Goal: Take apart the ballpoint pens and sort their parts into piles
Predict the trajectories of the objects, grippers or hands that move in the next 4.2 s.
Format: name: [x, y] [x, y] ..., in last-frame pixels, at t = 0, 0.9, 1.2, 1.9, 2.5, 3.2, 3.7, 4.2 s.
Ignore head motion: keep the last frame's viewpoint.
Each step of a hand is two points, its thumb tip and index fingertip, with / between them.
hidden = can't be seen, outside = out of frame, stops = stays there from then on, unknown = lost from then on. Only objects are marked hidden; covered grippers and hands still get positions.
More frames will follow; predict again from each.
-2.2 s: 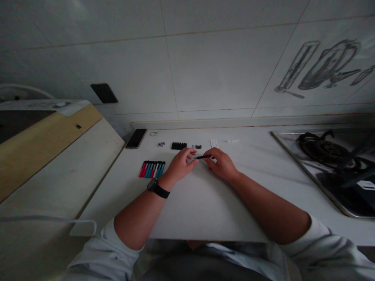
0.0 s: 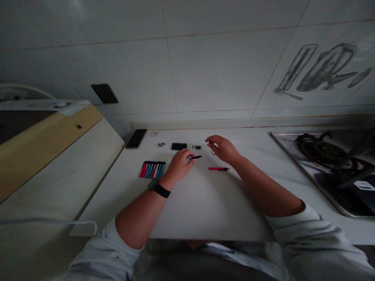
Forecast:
small pen spring: [207, 144] [205, 154] hidden hidden hidden hidden hidden hidden
white ink refill: hidden hidden hidden hidden [218, 149] [214, 153] [205, 157] [207, 160]
right hand: [209, 144]/[205, 144] [204, 157]/[205, 156] [204, 159]/[204, 157] [206, 156]/[204, 154] [222, 152]/[217, 151] [217, 156]/[215, 157] [209, 158]/[205, 159] [207, 160]/[201, 155]

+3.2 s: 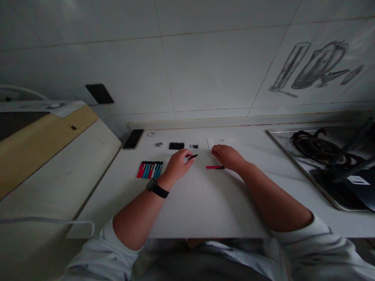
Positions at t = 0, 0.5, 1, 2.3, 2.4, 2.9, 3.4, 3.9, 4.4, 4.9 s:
black pen grip section: [193, 156] [193, 157] [196, 159] [194, 155] [193, 154] [190, 148] [191, 151] [194, 155] stops
red pen barrel: [215, 167] [215, 167] [215, 167] [215, 167] [215, 167] [212, 154] [213, 146] [208, 153] [206, 156] [206, 157]
white ink refill: [212, 152] [202, 156] [205, 159] [204, 153] [203, 152] [198, 146] [200, 149] [200, 154] hidden hidden
left hand: [193, 159]/[192, 157] [194, 159]/[193, 158] [196, 161]/[195, 160] [194, 157]/[193, 156] [192, 156]/[191, 154] [188, 151]/[188, 150] [190, 154]/[190, 152] [193, 157]/[193, 155] stops
right hand: [215, 154]/[212, 156] [207, 156]/[202, 157] [205, 158]/[199, 154] [214, 147]/[213, 147] [213, 156]/[213, 156] [210, 157]/[208, 157] [213, 148]/[209, 148] [208, 153]/[205, 154] [205, 156]/[203, 157] [205, 157]/[203, 158]

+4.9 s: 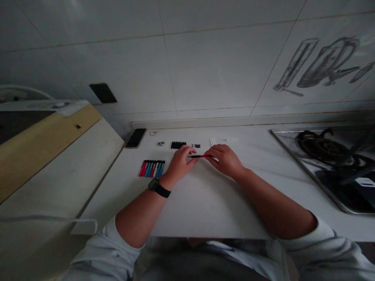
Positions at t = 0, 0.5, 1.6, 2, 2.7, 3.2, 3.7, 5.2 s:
black pen grip section: [196, 156] [197, 154] [198, 156] [198, 157] [197, 157] [195, 158] [196, 157] [224, 156]
red pen barrel: [208, 156] [209, 154] [209, 155] [209, 156] [209, 157] [207, 159] [207, 150] [228, 143]
left hand: [197, 158]/[196, 154] [196, 157]/[195, 153] [194, 154]/[196, 157] [195, 155]/[196, 157] [197, 158]/[198, 158] [198, 160]/[197, 159] [198, 158]/[198, 159] [200, 162]/[200, 164]
right hand: [207, 157]/[205, 157] [208, 156]/[206, 156] [208, 156]/[205, 156] [207, 157]/[205, 157] [207, 157]/[204, 157] [206, 160]/[206, 164] [211, 149]/[210, 147] [229, 134]/[232, 132]

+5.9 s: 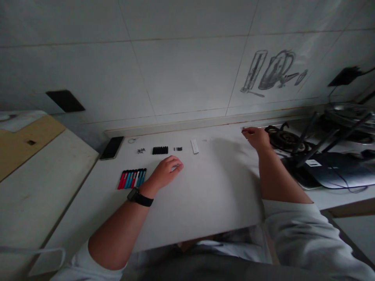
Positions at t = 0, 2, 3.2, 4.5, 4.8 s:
left hand: [182, 166]/[183, 167] [183, 167]/[184, 168] [183, 168]/[184, 168] [144, 167]/[143, 166] [151, 169]/[147, 165]

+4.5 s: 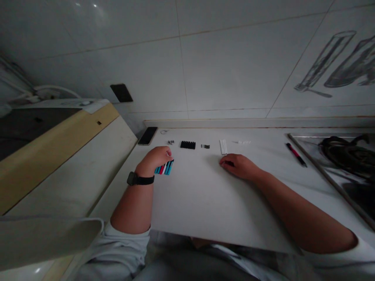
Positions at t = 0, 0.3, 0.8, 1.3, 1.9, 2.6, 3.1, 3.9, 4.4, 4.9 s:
blue pen barrel: [170, 167] [174, 167] [185, 164] [206, 165] [209, 161] [206, 161] [204, 161] [206, 149] [205, 157] [206, 158]
small white pen plunger: hidden hidden hidden hidden hidden [251, 141] [263, 142] [220, 143] [216, 152] [214, 155]
left hand: [172, 158]/[171, 157] [177, 160]/[174, 156] [183, 168]/[180, 168] [205, 167]/[204, 165] [209, 162]/[208, 160] [206, 160]/[206, 158] [205, 161]/[205, 159] [208, 152]/[209, 150] [207, 159]/[208, 156] [208, 160]/[209, 157]
right hand: [224, 165]/[220, 166] [224, 165]/[220, 166] [223, 165]/[220, 166] [216, 168]/[214, 163] [215, 169]/[212, 167] [251, 146]/[249, 139] [258, 139]/[257, 139] [220, 142]/[220, 143] [216, 154]/[215, 152] [215, 158]/[212, 154]

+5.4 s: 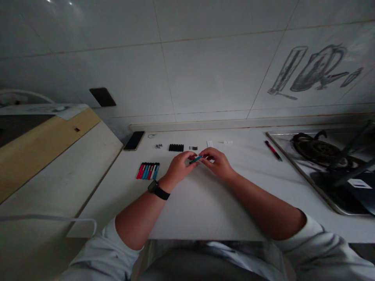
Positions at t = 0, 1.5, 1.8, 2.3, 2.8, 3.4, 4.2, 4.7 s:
blue pen barrel: [196, 159] hidden [214, 175] stops
silver pen tip: hidden hidden hidden hidden hidden [179, 153] [185, 152] [191, 149]
black pen grip section: [183, 148] [183, 148] [183, 148] [183, 148] [183, 148] [184, 148] [195, 148] [205, 152]
left hand: [198, 163]/[197, 158] [184, 152]/[186, 149] [160, 149]/[160, 141] [160, 153]/[161, 150] [185, 162]/[184, 162] [179, 155]/[178, 156] [184, 154]/[184, 154] [192, 153]/[190, 152]
right hand: [200, 159]/[200, 157] [205, 170]/[206, 170] [205, 166]/[206, 167] [206, 164]/[206, 166] [200, 156]/[196, 152] [190, 150]/[185, 148] [200, 149]/[197, 149] [208, 151]/[206, 152]

